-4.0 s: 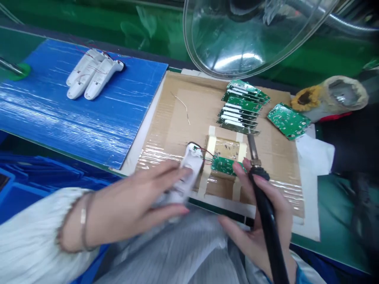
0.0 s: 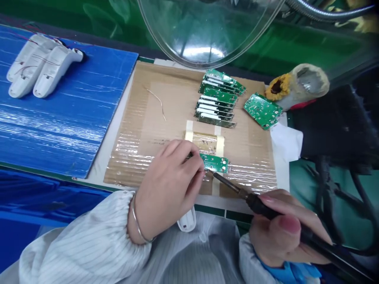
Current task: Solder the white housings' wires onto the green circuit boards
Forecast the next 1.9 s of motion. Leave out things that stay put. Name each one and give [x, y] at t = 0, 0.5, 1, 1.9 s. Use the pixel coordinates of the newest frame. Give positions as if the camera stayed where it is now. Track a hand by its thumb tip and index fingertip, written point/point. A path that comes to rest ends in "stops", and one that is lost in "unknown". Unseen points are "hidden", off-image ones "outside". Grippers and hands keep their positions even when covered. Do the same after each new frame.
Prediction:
white plastic housing with wires: [187, 215] [188, 218] [186, 215] [175, 189]
green circuit board: [211, 163] [211, 163] [211, 163] [210, 176]
left hand: [201, 169]/[201, 173] [202, 169]/[200, 172] [201, 170]/[201, 169] [170, 175]/[182, 153]

